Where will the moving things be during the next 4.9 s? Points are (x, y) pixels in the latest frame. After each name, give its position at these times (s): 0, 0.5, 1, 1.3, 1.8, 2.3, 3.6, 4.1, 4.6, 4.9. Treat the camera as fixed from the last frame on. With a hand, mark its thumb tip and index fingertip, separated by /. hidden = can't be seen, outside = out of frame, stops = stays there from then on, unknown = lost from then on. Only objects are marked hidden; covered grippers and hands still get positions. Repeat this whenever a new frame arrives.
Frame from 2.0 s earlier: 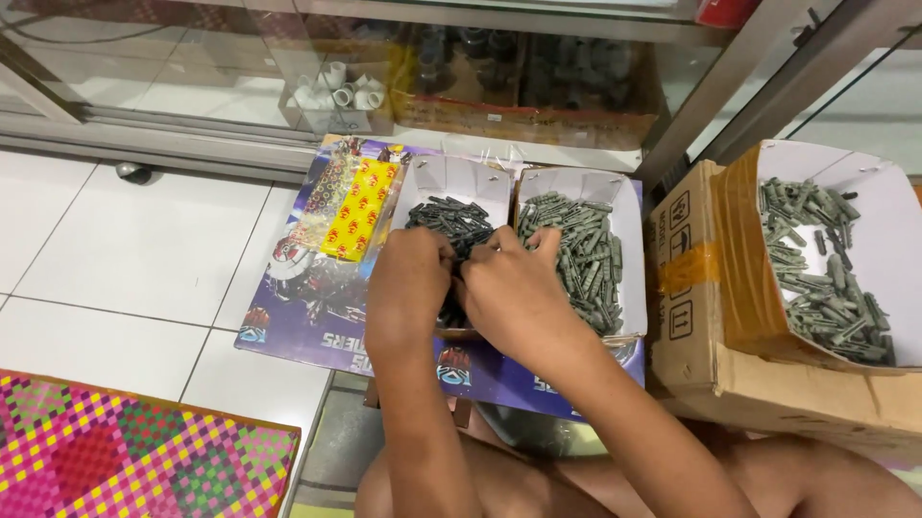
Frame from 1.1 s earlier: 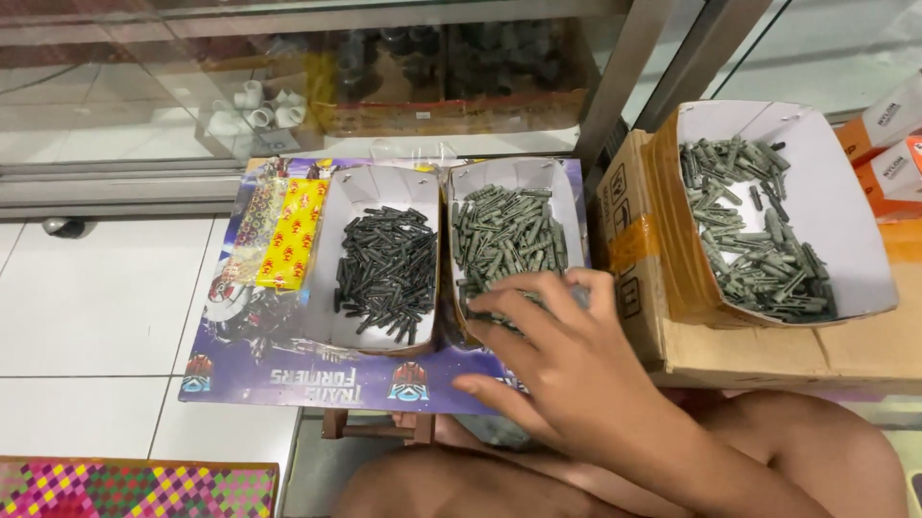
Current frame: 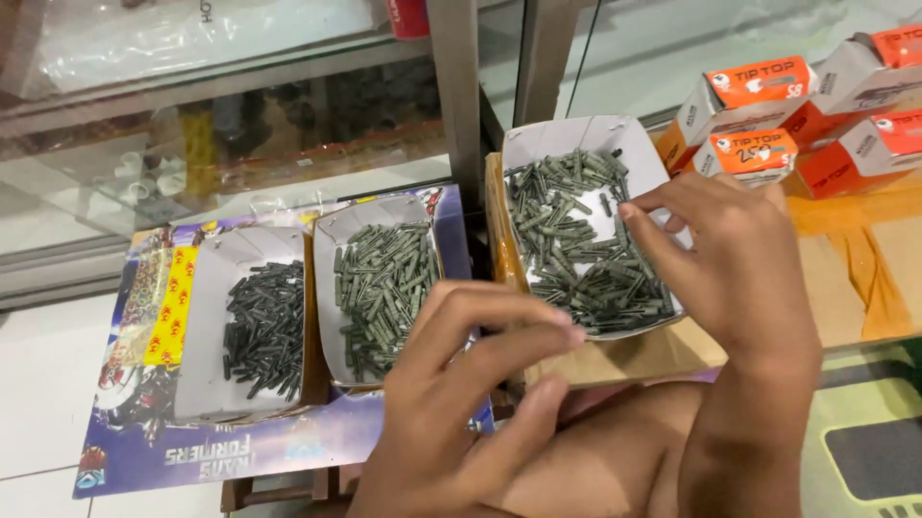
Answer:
gray-green plastic wall plug: hidden hidden hidden hidden (605, 220) (594, 231) (458, 295) (396, 306) (390, 312) hidden
left hand: (552, 391)/(567, 352) (563, 223)/(570, 222) (566, 221)/(595, 213) (584, 225)/(616, 196) (577, 226)/(588, 223) (572, 240)/(580, 233) (444, 305)/(445, 291) (391, 304)/(400, 286) (386, 308)/(387, 297) (387, 313)/(385, 301)
right hand: (628, 222)/(637, 220) (629, 250)/(628, 239) (618, 256)/(616, 237) (631, 241)/(630, 213) (637, 234)/(628, 221) (628, 243)/(616, 225) (490, 310)/(477, 299) (422, 342)/(402, 322) (410, 351)/(393, 318) (402, 351)/(391, 327)

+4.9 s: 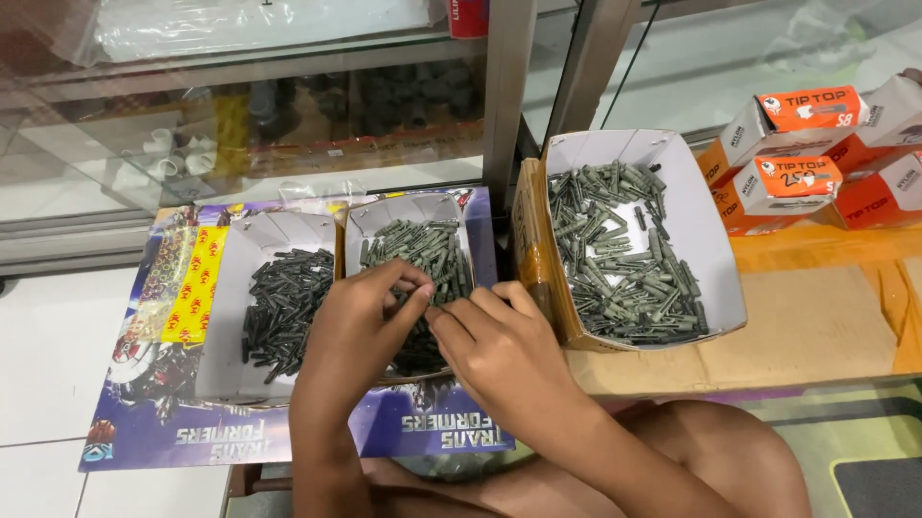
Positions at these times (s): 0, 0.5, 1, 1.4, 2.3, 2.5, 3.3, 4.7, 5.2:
left hand: (426, 300)/(424, 288) (429, 301)/(427, 289) (434, 305)/(433, 294) (433, 293)/(431, 293) (472, 258)/(481, 242) (502, 261)/(508, 243) (606, 226)/(604, 216) (569, 214)/(586, 205) (595, 221)/(616, 214)
right hand: (443, 337)/(434, 313) (429, 339)/(445, 342) (426, 344)/(446, 335) (432, 342)/(448, 338) (478, 353)/(488, 344) (530, 327)/(531, 311) (616, 258)/(616, 255) (629, 273)/(608, 269) (635, 255)/(626, 240)

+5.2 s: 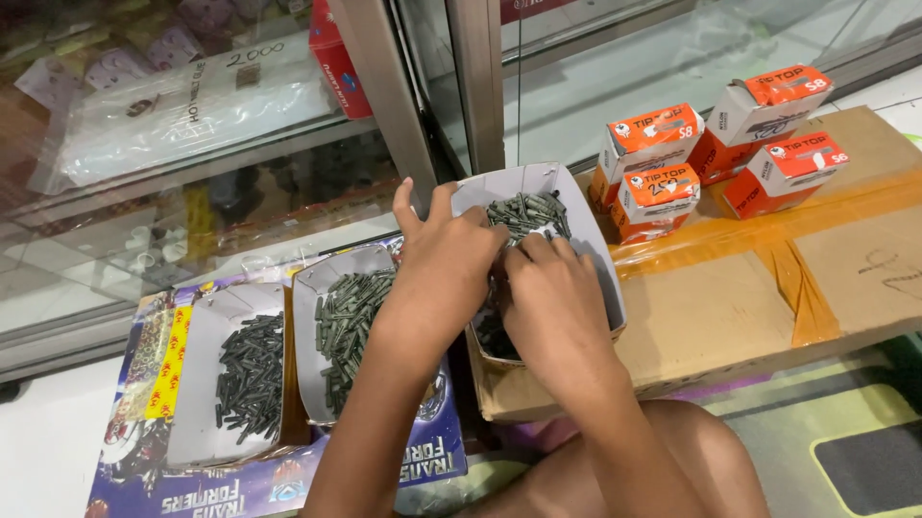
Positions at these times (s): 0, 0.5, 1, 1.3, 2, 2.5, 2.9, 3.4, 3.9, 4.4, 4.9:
small black wall plug: hidden (486, 257) (457, 265) (440, 285) (369, 342) (321, 356) (277, 380) (236, 396) (208, 405) (205, 392) hidden
left hand: (475, 261)/(492, 252) (471, 269)/(485, 253) (455, 305)/(456, 257) (436, 330)/(435, 287) (373, 364)/(371, 346) (333, 382)/(333, 356) (278, 396)/(284, 381) (237, 412)/(238, 391) (208, 410)/(213, 401) (201, 390)/(213, 381) (207, 381)/(239, 374)
right hand: (515, 285)/(508, 272) (505, 286)/(499, 264) (479, 289)/(473, 276) (468, 300)/(458, 293) (390, 355)/(379, 345) (332, 389)/(317, 369) (306, 418)/(277, 383) (276, 451)/(234, 408) (238, 457)/(210, 415) (211, 402)/(222, 401) (248, 383)/(248, 389)

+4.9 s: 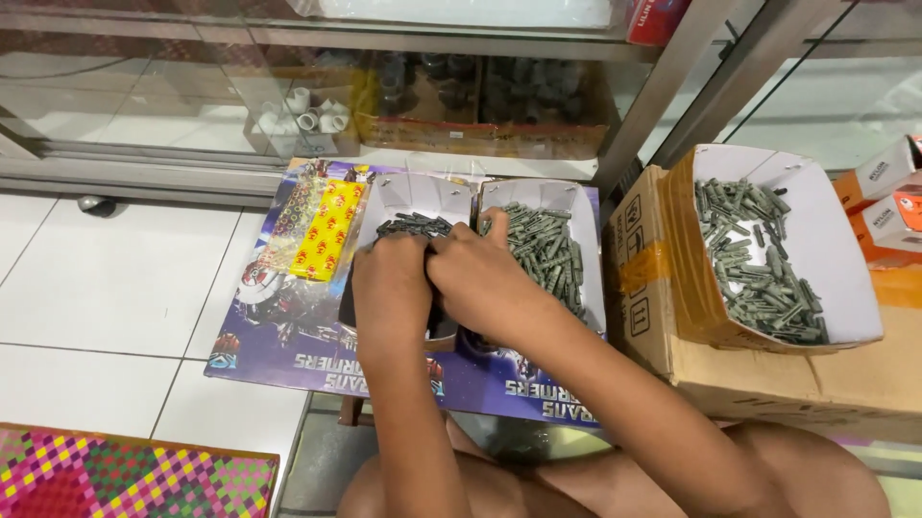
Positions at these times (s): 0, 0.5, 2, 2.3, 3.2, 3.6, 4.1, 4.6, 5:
left hand: (406, 260)/(430, 264) (414, 271)/(427, 256) (658, 273)/(668, 268) (763, 291)/(793, 247) (753, 282)/(744, 283) (748, 267)/(746, 275) (766, 266)/(763, 269) (808, 283)/(817, 279) (785, 282)/(794, 277)
right hand: (456, 275)/(449, 280) (459, 278)/(455, 284) (686, 310)/(693, 282) (789, 309)/(784, 284) (810, 298)/(800, 285) (792, 301)/(798, 250) (806, 299)/(817, 239) (829, 309)/(845, 249) (825, 297)/(833, 264)

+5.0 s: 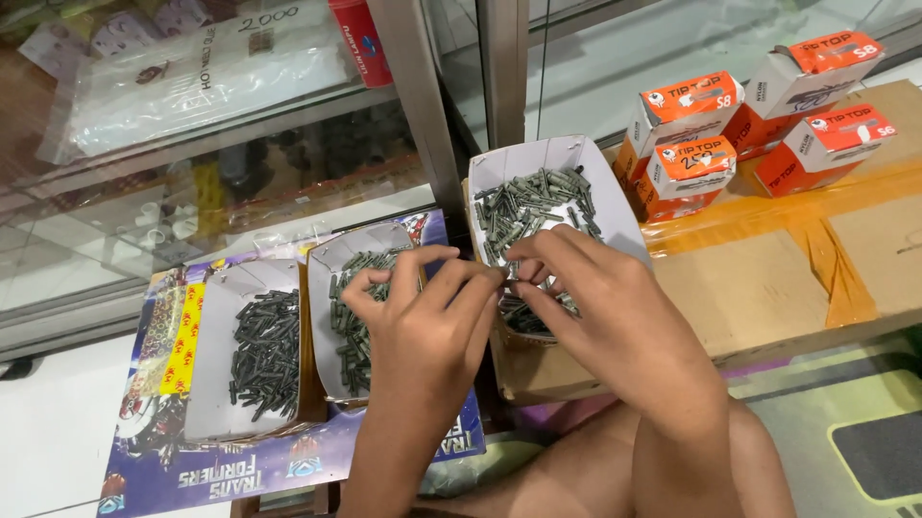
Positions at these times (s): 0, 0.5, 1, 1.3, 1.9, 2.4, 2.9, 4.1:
gray-green plastic wall plug: (507, 281) (465, 285) (423, 289) (404, 297) (374, 320) (351, 334) hidden hidden
left hand: (493, 287)/(497, 281) (441, 287)/(449, 276) (418, 302)/(415, 283) (402, 311)/(396, 297) (375, 338)/(371, 323) (357, 350)/(359, 328) (344, 340)/(348, 329) (360, 329)/(366, 328)
right hand: (524, 294)/(517, 261) (478, 307)/(473, 283) (447, 308)/(441, 299) (431, 315)/(422, 301) (393, 339)/(386, 328) (363, 361)/(350, 346) (355, 371)/(363, 353) (362, 379)/(384, 360)

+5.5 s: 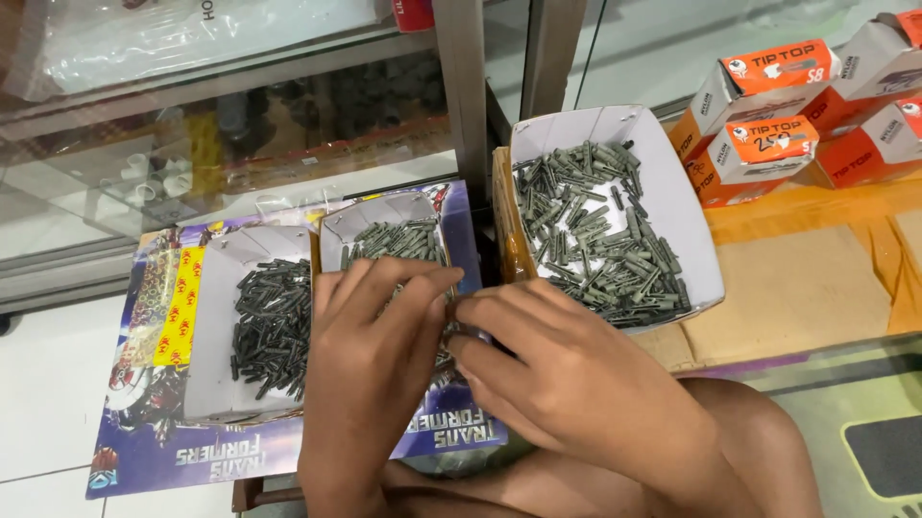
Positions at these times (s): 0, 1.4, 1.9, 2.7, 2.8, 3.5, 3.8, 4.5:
left hand: (445, 302)/(456, 278) (633, 198)/(641, 187) (633, 195)/(634, 192) (626, 200)/(633, 196) (629, 201)/(636, 195) (629, 192)/(638, 199) (625, 199)/(630, 201) (606, 204)/(614, 210)
right hand: (468, 379)/(455, 349) (653, 217)/(648, 231) (650, 221)/(655, 229) (641, 229)/(651, 231) (642, 225)/(650, 229) (652, 224)/(650, 228) (644, 239)/(651, 240) (636, 241)/(628, 229)

